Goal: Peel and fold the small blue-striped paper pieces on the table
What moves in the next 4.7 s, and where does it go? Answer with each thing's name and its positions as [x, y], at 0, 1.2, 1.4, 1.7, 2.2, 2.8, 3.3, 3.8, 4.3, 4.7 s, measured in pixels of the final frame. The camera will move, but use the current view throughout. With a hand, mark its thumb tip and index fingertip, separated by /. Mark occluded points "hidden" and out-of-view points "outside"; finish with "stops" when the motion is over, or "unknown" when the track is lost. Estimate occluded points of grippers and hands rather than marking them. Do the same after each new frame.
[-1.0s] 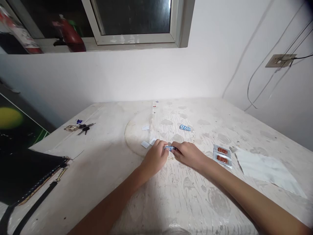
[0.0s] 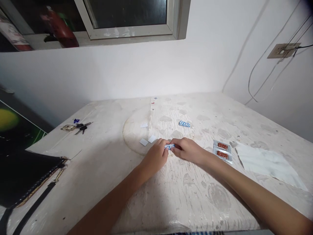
small white-backed paper piece: [152, 139] [152, 139] [152, 139] [152, 139] [152, 139] [152, 139] [152, 139] [152, 139] [169, 128] [179, 137]
left hand: [166, 148]/[171, 145] [168, 147]/[170, 149] [168, 147]/[169, 150] [168, 147]/[170, 149] [169, 149]/[170, 148] [166, 146]/[168, 145] [164, 149]/[166, 152] [158, 153]/[165, 152] [156, 152]/[165, 152] [161, 145]/[162, 149]
right hand: [175, 148]/[171, 149] [180, 148]/[181, 152] [180, 148]/[181, 152] [181, 147]/[180, 149] [176, 147]/[172, 149] [175, 147]/[173, 149] [176, 148]/[172, 150] [154, 141]/[148, 142] [171, 127]/[166, 130] [179, 137]/[174, 141]

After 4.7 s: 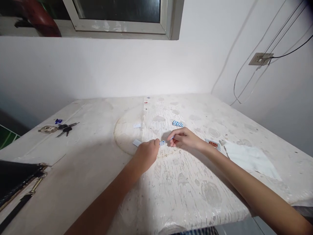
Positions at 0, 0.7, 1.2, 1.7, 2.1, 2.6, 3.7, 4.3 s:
small white-backed paper piece: [173, 138] [173, 137] [171, 135] [167, 144] [165, 142] [164, 145] hidden hidden
small white-backed paper piece: [137, 125] [137, 125] [137, 125] [137, 125] [137, 125] [137, 125] hidden [158, 128]
left hand: [156, 147]/[156, 151] [160, 149]/[158, 152] [160, 149]/[158, 152] [162, 151]/[158, 152] [160, 149]/[158, 152] [157, 152]/[157, 153] [153, 155]/[158, 154] [159, 152]/[159, 151]
right hand: [173, 138]/[169, 142] [173, 139]/[170, 137] [172, 136]/[169, 132] [171, 143]/[168, 147] [169, 143]/[173, 144] [164, 148]/[170, 149] unknown

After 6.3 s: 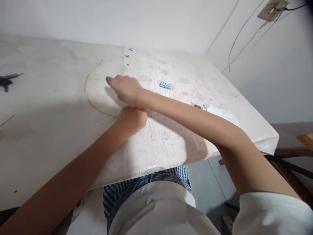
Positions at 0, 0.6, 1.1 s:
left hand: [143, 113]/[144, 110] [141, 113]/[142, 111] [139, 116]/[140, 115]
right hand: [119, 92]/[110, 89] [156, 100]/[152, 103] [151, 107]/[151, 109]

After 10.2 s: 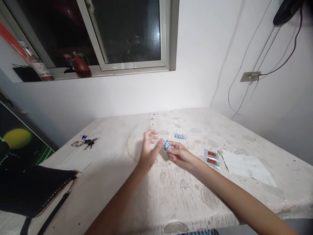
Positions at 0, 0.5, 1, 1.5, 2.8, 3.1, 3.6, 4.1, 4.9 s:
stack of blue-striped paper pieces: [167, 146] [164, 152] [167, 147] [169, 147] [154, 154] [153, 155] [144, 143] [155, 143] hidden
small pile of blue-striped paper pieces: [179, 136] [179, 136] [179, 136] [179, 136] [177, 136] [176, 136] [172, 130] [171, 126] hidden
right hand: [167, 151]/[169, 150] [166, 161]/[168, 156] [168, 150]/[167, 148] [168, 153]/[167, 149] [176, 137]/[178, 136] [175, 137]/[176, 137] [170, 125]/[169, 124] [175, 109]/[167, 108] [164, 146]/[158, 141]

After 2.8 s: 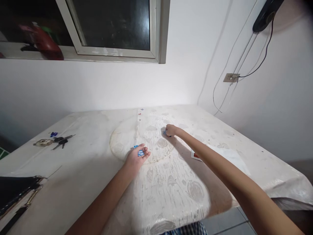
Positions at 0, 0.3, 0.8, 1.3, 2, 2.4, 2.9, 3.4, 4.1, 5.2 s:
stack of blue-striped paper pieces: [140, 153] [139, 154] [129, 141] [142, 140] hidden hidden hidden hidden hidden hidden
small pile of blue-striped paper pieces: [166, 133] [165, 132] [160, 126] [160, 122] hidden hidden hidden hidden hidden hidden
left hand: [145, 147]/[143, 145] [145, 147]/[142, 147] [135, 134]/[134, 132] [129, 108]/[127, 101] [145, 143]/[147, 133] [135, 135]/[135, 129] [135, 136]/[135, 132] [148, 150]/[144, 135] [142, 134]/[141, 130] [148, 150]/[150, 139]
right hand: [165, 134]/[166, 133] [163, 133]/[164, 133] [158, 121]/[157, 120] [164, 104]/[155, 102] [152, 143]/[145, 138] [169, 120]/[166, 116] [171, 129]/[167, 124] [152, 146]/[151, 133] [155, 131]/[154, 127] [155, 143]/[149, 139]

